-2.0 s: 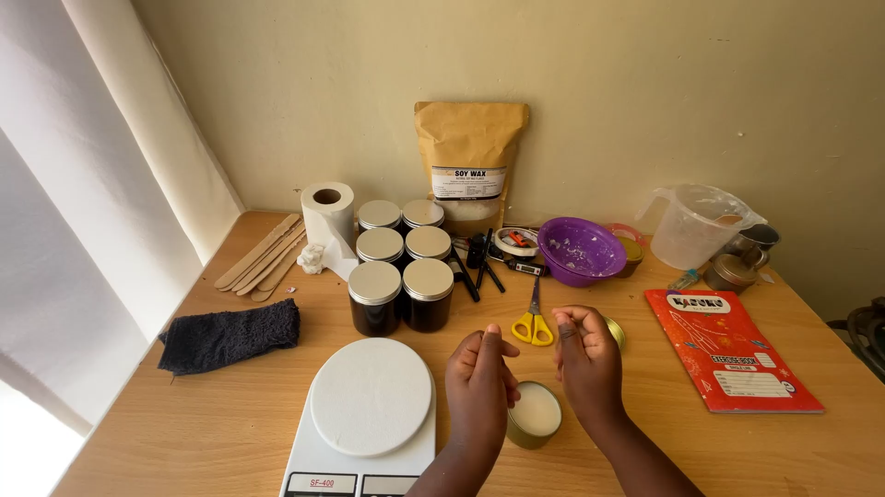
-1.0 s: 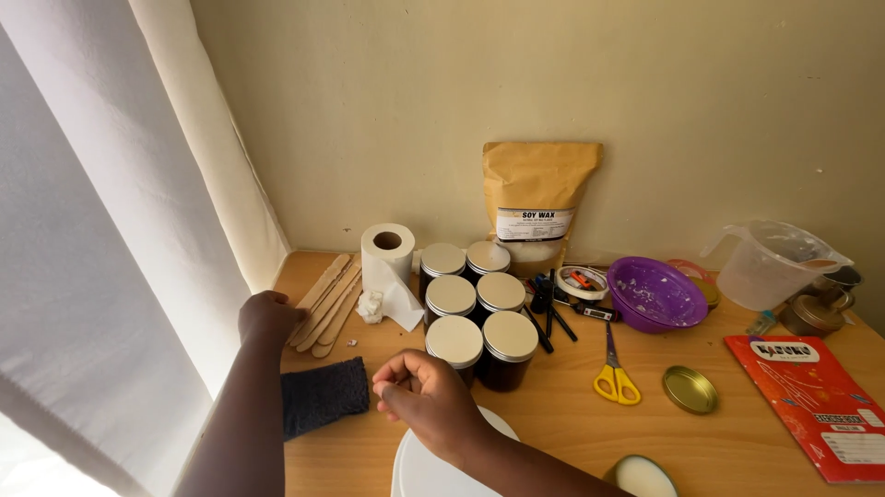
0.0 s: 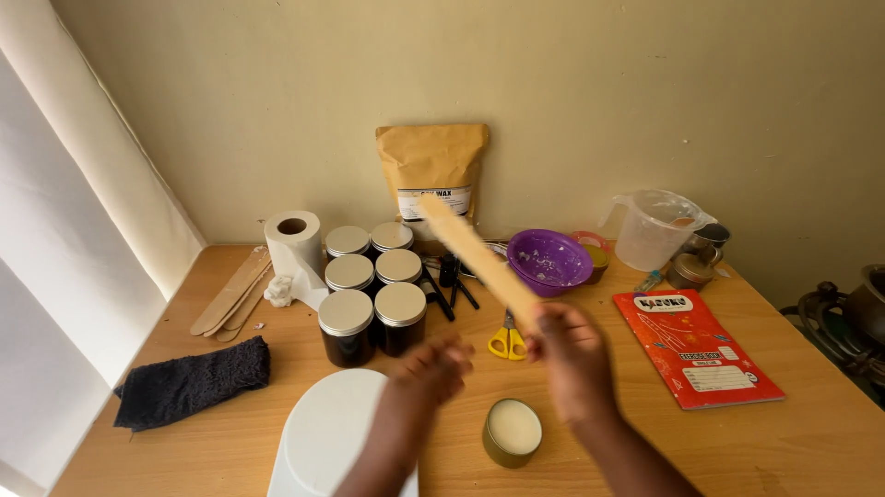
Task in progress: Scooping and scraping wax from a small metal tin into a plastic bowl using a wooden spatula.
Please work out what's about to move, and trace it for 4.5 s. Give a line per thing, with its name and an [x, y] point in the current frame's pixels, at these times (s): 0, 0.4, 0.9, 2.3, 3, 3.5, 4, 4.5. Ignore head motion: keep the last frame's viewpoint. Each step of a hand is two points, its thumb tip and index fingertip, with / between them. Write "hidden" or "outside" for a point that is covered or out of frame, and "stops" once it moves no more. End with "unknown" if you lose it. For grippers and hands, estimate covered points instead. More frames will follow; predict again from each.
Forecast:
wooden spatula: [483, 262] [621, 333] [580, 369] [583, 363] [581, 368] [574, 376] [571, 381] [566, 389]
small metal tin of wax: [512, 432] [533, 437] [542, 455] stops
left hand: [456, 356]/[461, 337] [548, 471]/[519, 407] outside/[532, 420] outside/[548, 428] outside/[552, 430] outside/[553, 426] outside/[554, 428] outside/[562, 437]
right hand: [541, 313]/[539, 311] [678, 282]/[668, 287] [620, 289]/[591, 307] [611, 290]/[591, 304] [604, 294]/[587, 306] [595, 302]/[580, 313] [593, 307]/[578, 319] [584, 314]/[571, 326]

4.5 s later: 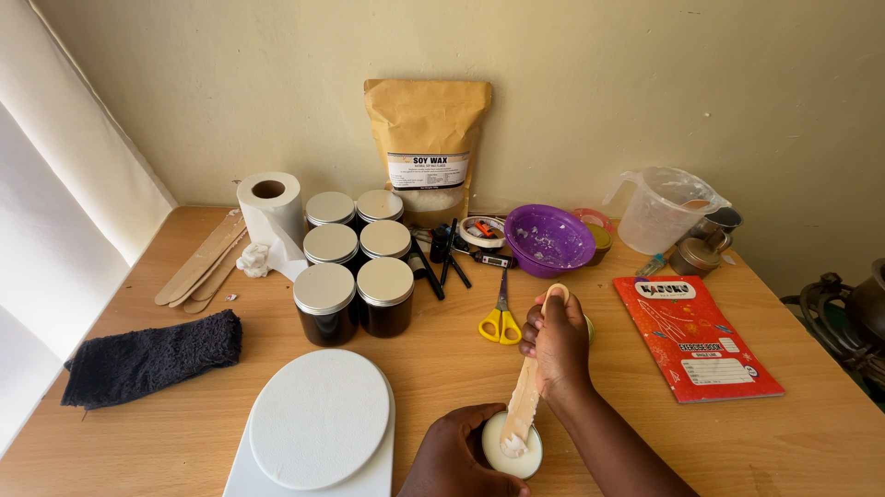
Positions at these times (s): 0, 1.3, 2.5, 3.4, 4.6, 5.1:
wooden spatula: [534, 370] [560, 348] [537, 370] [546, 358] [539, 367] [529, 377]
left hand: [530, 493]/[527, 421] [525, 488]/[509, 417] [522, 496]/[513, 410] outside/[497, 390] [521, 495]/[506, 421] [521, 489]/[510, 415]
right hand: [556, 291]/[541, 303] [598, 273]/[579, 283] [564, 291]/[547, 303] [577, 282]/[562, 292] [563, 291]/[550, 302] [549, 298]/[537, 310]

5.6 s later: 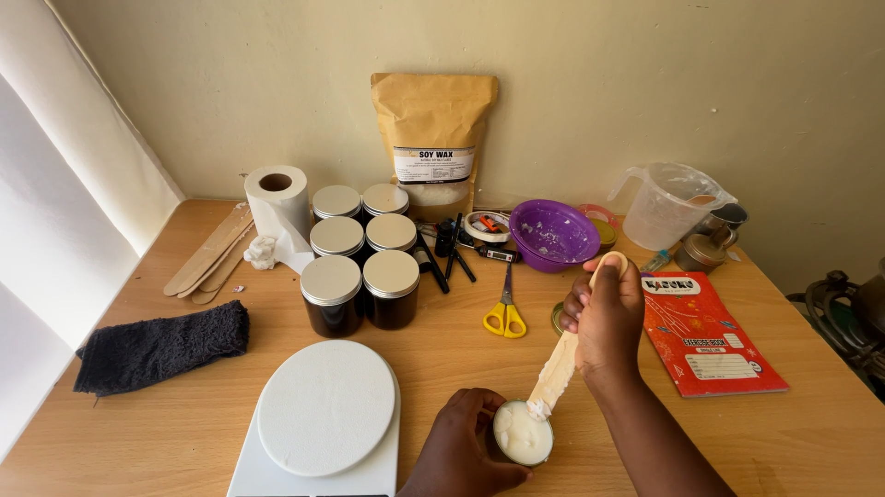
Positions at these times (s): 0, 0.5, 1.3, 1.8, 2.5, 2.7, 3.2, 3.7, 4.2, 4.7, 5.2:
wooden spatula: [573, 337] [566, 340] [556, 357] [553, 359] [556, 353] [554, 352] [551, 359] [567, 360] [566, 346] [576, 371] [553, 377]
right hand: [610, 261]/[591, 272] [598, 263]/[578, 276] [583, 281]/[568, 295] [580, 285]/[565, 297] [593, 277]/[573, 288] [566, 285]/[566, 287] [575, 300]/[558, 299] [580, 298]/[568, 300] [604, 304]/[585, 302] [628, 319]/[615, 331] [606, 318]/[560, 318]

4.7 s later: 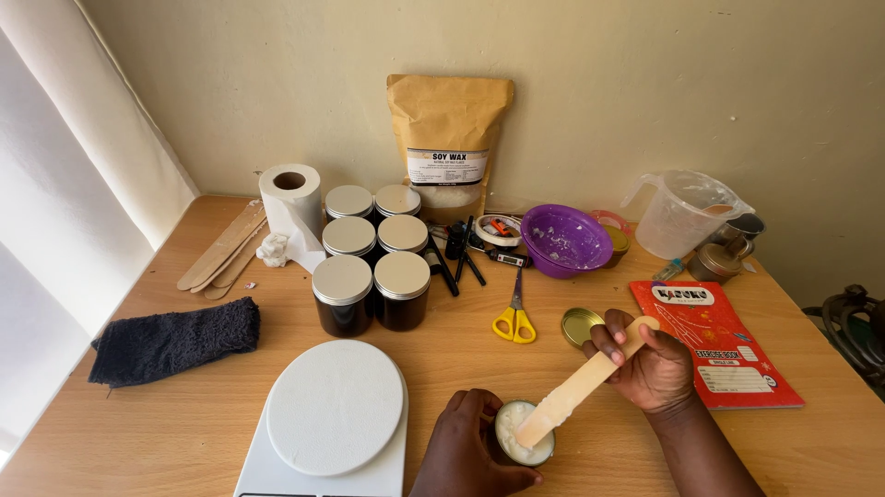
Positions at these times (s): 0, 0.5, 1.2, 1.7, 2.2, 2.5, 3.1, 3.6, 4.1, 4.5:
wooden spatula: [586, 381] [562, 386] [555, 389] stops
purple plastic bowl: [567, 239] [567, 239] [567, 239] [567, 239] [575, 238] [575, 236] [572, 231] [574, 231] [588, 218] [574, 219]
left hand: [537, 482]/[500, 418] [537, 483]/[501, 418] [541, 485]/[501, 417] [545, 349]/[525, 335] [548, 266]/[555, 265] [552, 265]/[557, 256] [559, 270]/[572, 256] [558, 259]/[568, 255] [568, 243]/[578, 228] [527, 269]/[542, 258]
right hand: [641, 330]/[627, 342] [618, 328]/[570, 327] [635, 299]/[593, 301] [626, 314]/[604, 298] stops

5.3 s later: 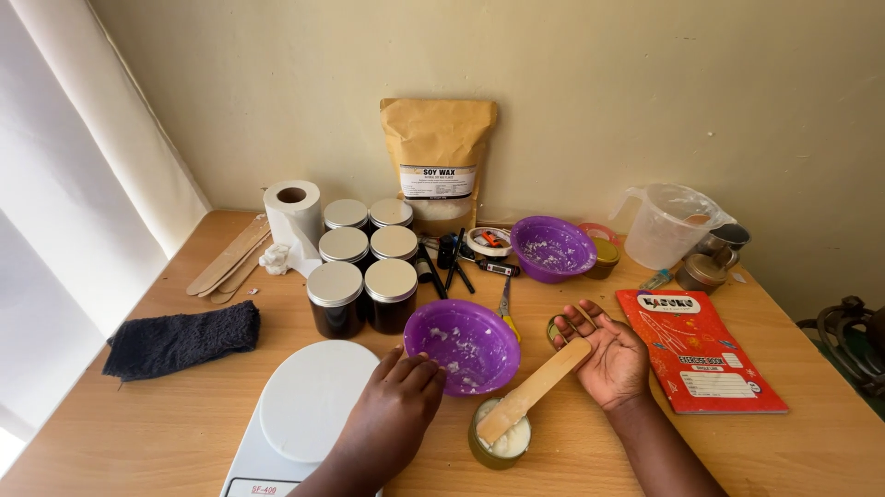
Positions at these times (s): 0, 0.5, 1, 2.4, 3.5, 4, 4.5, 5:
wooden spatula: [534, 391] [541, 387] [539, 384] [540, 338] [551, 332] [559, 335] [576, 321] [567, 334]
small metal tin of wax: [499, 433] [499, 433] [505, 441] [451, 285] [468, 277] [469, 282] [465, 285] [472, 291]
left hand: [426, 393]/[442, 374] [451, 422]/[447, 391] [524, 466]/[495, 408] [433, 295]/[465, 258] [439, 299]/[486, 265] [444, 302]/[485, 265] [452, 304]/[474, 257] [452, 309]/[481, 263]
right hand: [602, 318]/[583, 305] [611, 317]/[598, 298] [571, 314]/[546, 307] [548, 335]/[542, 348] [556, 326]/[543, 329] [560, 327]/[549, 337] [603, 306]/[580, 314] [582, 323]/[567, 334]

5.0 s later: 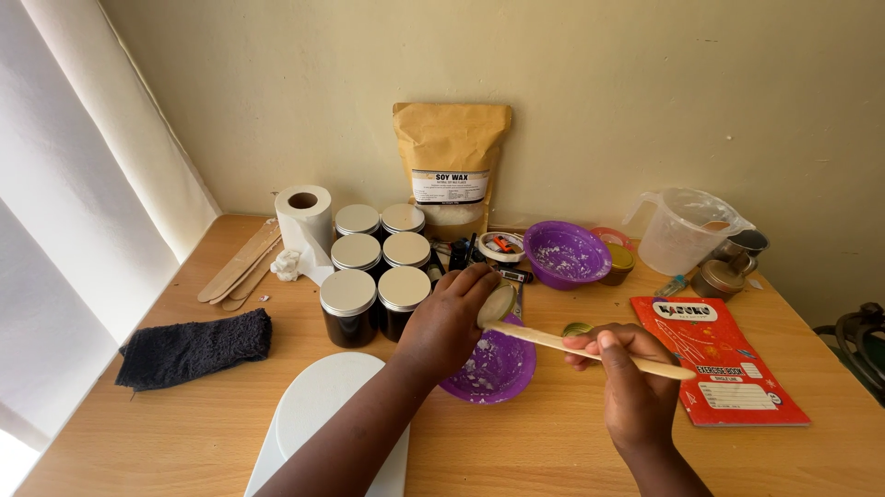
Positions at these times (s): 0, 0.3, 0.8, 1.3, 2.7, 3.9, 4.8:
wooden spatula: [590, 349] [581, 346] [567, 344] [578, 345] [559, 344] [597, 386] [593, 389]
small metal tin of wax: [489, 302] [494, 300] [472, 283] [464, 281] [529, 477] [509, 467] [514, 467]
left hand: [469, 320]/[500, 273] [466, 320]/[503, 274] [448, 307]/[486, 269] [442, 315]/[476, 265] [525, 479]/[513, 441] outside/[513, 444] outside/[513, 434]
right hand: [606, 338]/[590, 349] [596, 332]/[579, 345] [575, 342]/[564, 345] [590, 333]/[574, 343] [585, 326]/[559, 332] [669, 323]/[624, 332] [668, 324]/[632, 328]

